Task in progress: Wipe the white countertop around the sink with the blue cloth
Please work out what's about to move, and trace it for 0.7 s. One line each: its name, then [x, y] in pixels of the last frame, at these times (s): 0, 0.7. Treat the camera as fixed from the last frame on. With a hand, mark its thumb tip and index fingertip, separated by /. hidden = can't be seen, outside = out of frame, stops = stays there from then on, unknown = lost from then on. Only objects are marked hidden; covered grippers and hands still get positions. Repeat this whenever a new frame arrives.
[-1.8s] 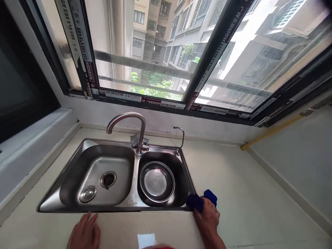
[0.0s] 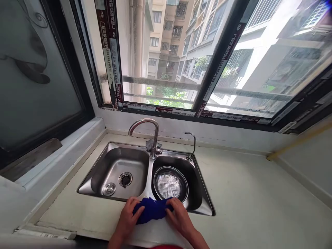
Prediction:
blue cloth: [153, 210] [149, 217]
left hand: [142, 206]/[141, 205] [132, 209]/[131, 205]
right hand: [168, 209]/[165, 207] [162, 202]/[163, 211]

